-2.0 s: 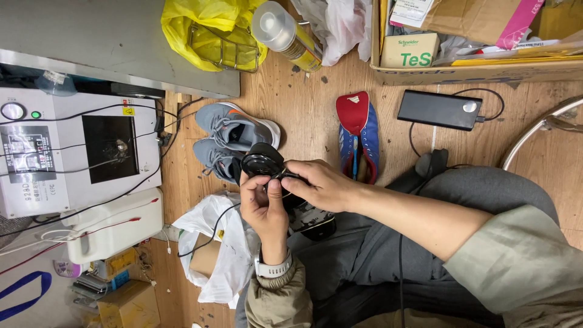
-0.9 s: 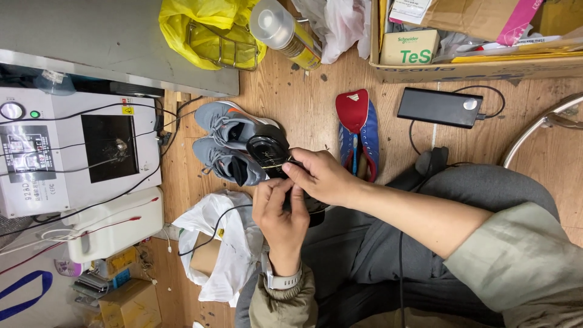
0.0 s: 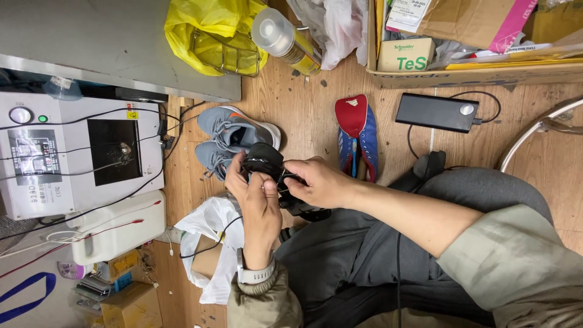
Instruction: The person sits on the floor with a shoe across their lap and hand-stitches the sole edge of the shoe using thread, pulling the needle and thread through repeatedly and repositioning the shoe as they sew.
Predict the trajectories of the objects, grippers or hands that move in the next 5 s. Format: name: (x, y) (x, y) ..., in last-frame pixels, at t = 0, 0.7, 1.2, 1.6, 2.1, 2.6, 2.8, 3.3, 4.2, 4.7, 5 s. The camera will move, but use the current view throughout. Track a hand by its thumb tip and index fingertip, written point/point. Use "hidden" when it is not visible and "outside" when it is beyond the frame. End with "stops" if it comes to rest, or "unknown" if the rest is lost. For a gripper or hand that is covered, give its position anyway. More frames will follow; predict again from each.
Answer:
black sandal with camouflage strap: (288, 187) (294, 186) (298, 194) (301, 195) (298, 194) (307, 192) (313, 191) (306, 193) (316, 188) (319, 195) (324, 193)
black cord: (226, 228) (228, 227) (229, 227) (227, 231) (229, 226) (229, 226) (289, 198) (282, 199) (289, 197) (283, 199) (284, 197)
left hand: (271, 177)/(270, 189) (283, 184)/(279, 186) (271, 180)/(261, 176) (274, 184)/(273, 175) (267, 178)/(274, 184) (273, 180)/(276, 179) (268, 179)/(272, 178) (266, 181)/(258, 174) (263, 176)/(258, 168) (257, 169)/(251, 163) (253, 159)/(241, 162)

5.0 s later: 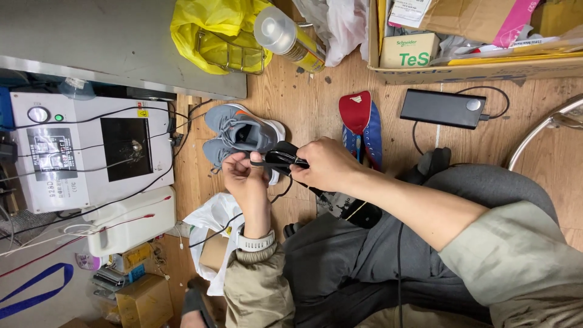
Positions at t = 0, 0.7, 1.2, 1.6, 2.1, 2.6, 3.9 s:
black sandal with camouflage strap: (324, 187) (331, 186) (333, 190) (339, 190) (342, 189) (343, 188) (345, 182)
black cord: (285, 190) (271, 167) (253, 163) (261, 178) (242, 177) (224, 175) (181, 190)
left hand: (255, 153)/(244, 156) (244, 149)/(253, 153) (230, 145)/(226, 147) (242, 151)/(235, 160) (205, 153)/(200, 151) (172, 153)/(157, 146) (59, 181)/(52, 182)
right hand: (297, 169)/(310, 172) (303, 170)/(314, 172) (301, 170)/(318, 175) (306, 176)/(320, 178) (308, 175)/(324, 177) (311, 173)/(325, 175) (317, 168)/(326, 165)

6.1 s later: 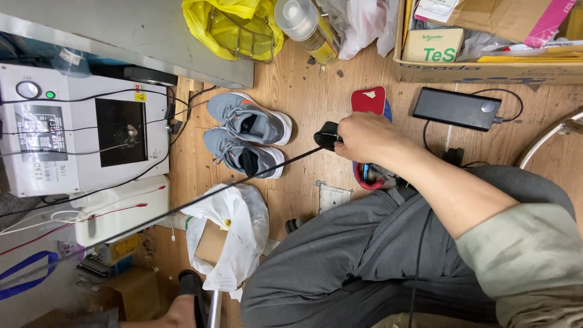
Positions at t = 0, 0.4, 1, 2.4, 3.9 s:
black sandal with camouflage strap: (359, 159) (308, 145) (303, 183) (307, 185) (315, 192)
black cord: hidden (259, 127) (317, 137) (320, 141) (297, 210)
right hand: (338, 145)/(345, 142) (312, 139)/(307, 138) (309, 178)/(305, 178) (314, 179)/(300, 172) (306, 177)/(300, 170)

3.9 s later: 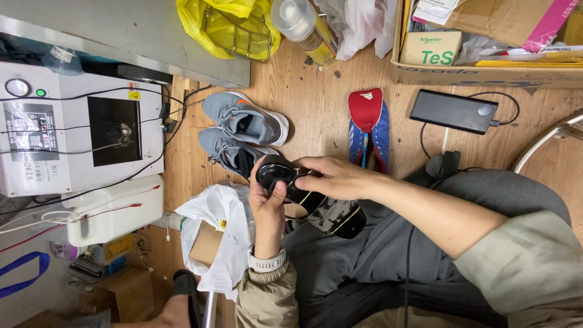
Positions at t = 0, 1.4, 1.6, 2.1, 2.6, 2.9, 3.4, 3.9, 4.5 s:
black sandal with camouflage strap: (312, 198) (302, 174) (301, 171) (303, 172) (301, 174) (300, 180) (303, 181) (305, 191) (308, 184)
black cord: (293, 218) (248, 192) (250, 194) (252, 193) (296, 209) (244, 185) hidden hidden (249, 191)
left hand: (278, 179)/(261, 159) (284, 166)/(297, 174) (295, 169)/(305, 179) (304, 176)/(313, 195) (278, 175)/(281, 170) (285, 176)/(290, 170) (285, 175)/(284, 185) (289, 185)/(281, 192) (291, 182)/(288, 179)
right hand: (302, 184)/(296, 176) (300, 181)/(290, 171) (303, 178)/(291, 170) (304, 178)/(289, 163) (304, 174)/(290, 162) (303, 183)/(290, 171) (300, 187)/(298, 181) (305, 194)/(302, 187) (302, 178)/(300, 182)

